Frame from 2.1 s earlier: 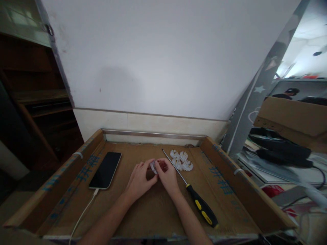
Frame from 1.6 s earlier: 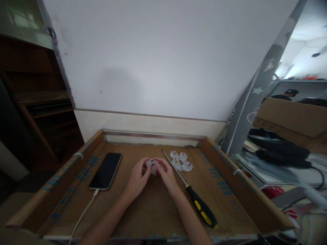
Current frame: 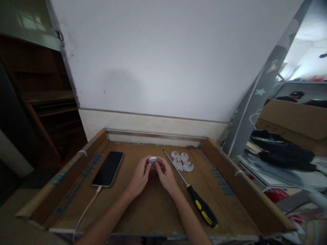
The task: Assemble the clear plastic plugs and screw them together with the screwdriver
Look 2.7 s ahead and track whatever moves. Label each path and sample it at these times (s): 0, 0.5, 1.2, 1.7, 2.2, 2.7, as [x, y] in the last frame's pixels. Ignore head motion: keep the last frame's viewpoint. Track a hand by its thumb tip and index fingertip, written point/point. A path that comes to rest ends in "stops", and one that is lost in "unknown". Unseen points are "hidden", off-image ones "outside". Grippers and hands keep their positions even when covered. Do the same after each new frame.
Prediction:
clear plastic plug: [153, 161] [153, 166] [153, 164] [147, 156] [140, 154] [141, 157]
black and yellow screwdriver: [194, 194] [194, 194] [194, 194] [194, 194] [223, 211] hidden
left hand: [150, 164]/[152, 158] [152, 163]/[153, 160] [152, 163]/[153, 162] [145, 159]/[145, 155] [138, 156]/[137, 150] [139, 156]/[137, 150]
right hand: [156, 163]/[154, 159] [155, 163]/[154, 161] [156, 163]/[154, 161] [178, 188]/[184, 173] [235, 222]/[241, 216] unknown

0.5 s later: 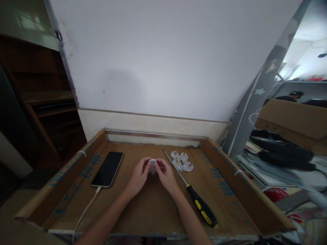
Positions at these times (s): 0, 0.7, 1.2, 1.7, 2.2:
clear plastic plug: [152, 165] [152, 163] [146, 156] [139, 154] [140, 157]
black and yellow screwdriver: [193, 194] [193, 194] [193, 194] [221, 210] hidden
left hand: [151, 163]/[152, 160] [151, 163]/[153, 162] [145, 159]/[144, 155] [137, 156]/[137, 150] [138, 156]/[136, 150]
right hand: [154, 163]/[153, 161] [155, 162]/[153, 161] [178, 188]/[183, 172] [234, 221]/[239, 215] unknown

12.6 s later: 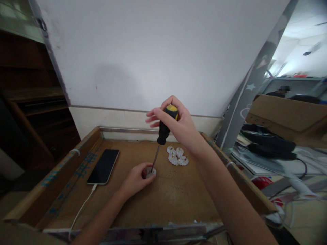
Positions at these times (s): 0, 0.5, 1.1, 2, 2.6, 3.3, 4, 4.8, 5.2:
black and yellow screwdriver: [163, 135] [165, 135] [161, 139] [168, 139] [162, 138] [166, 137] [167, 140] [159, 138] [161, 137]
right hand: [153, 107]/[159, 110] [163, 102]/[164, 110] [153, 108]/[158, 115] [165, 106]/[164, 117] [157, 111]/[156, 112] [165, 104]/[157, 111] [158, 109]/[167, 118] [144, 105]/[157, 120] [168, 100]/[157, 108]

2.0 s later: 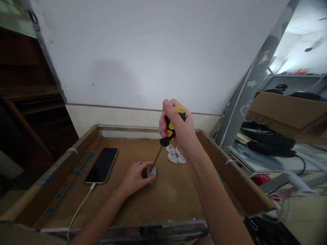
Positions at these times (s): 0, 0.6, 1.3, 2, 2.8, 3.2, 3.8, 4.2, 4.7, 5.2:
black and yellow screwdriver: [166, 137] [160, 136] [164, 136] [165, 139] [156, 136] [159, 135] [161, 137] [159, 139] [150, 139] [146, 137]
right hand: [162, 102]/[162, 114] [154, 108]/[153, 109] [163, 100]/[155, 108] [155, 105]/[165, 115] [140, 102]/[154, 117] [166, 96]/[154, 105] [163, 96]/[159, 108] [145, 108]/[158, 115] [144, 106]/[143, 123] [142, 104]/[134, 121]

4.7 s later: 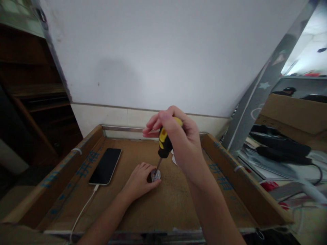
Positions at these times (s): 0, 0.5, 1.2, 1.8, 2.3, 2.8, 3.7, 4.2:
clear plastic plug: [155, 176] [156, 175] [156, 175] [146, 159] stops
black and yellow screwdriver: [165, 148] [161, 145] [185, 144] [221, 173] [220, 169] [194, 143] [160, 131] [192, 134]
clear plastic plug: [192, 167] [192, 167] [192, 167] [192, 167] [185, 167] [165, 178] [160, 178] [160, 173]
right hand: [160, 111]/[156, 128] [158, 108]/[147, 127] [204, 110]/[192, 115] [259, 151]/[232, 159] [248, 144]/[225, 151] [193, 118]/[186, 124] [149, 114]/[151, 118] [189, 109]/[189, 113]

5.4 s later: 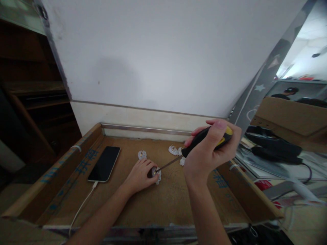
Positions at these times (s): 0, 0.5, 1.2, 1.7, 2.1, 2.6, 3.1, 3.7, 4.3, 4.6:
black and yellow screwdriver: [191, 148] [176, 137] [179, 138] [181, 135] [186, 140] [184, 136] [182, 134] [182, 132] [184, 138] [180, 136]
left hand: [158, 175]/[158, 170] [160, 179]/[157, 171] [160, 174]/[158, 162] [160, 179]/[157, 165] [159, 180]/[158, 169] stops
right hand: [221, 121]/[209, 125] [174, 112]/[173, 103] [182, 103]/[175, 103] [180, 97]/[187, 113] [187, 100]/[190, 106] [189, 96]/[183, 110] [188, 100]/[179, 102] [179, 113]/[184, 112] [185, 130]/[178, 119] [180, 134]/[176, 119]

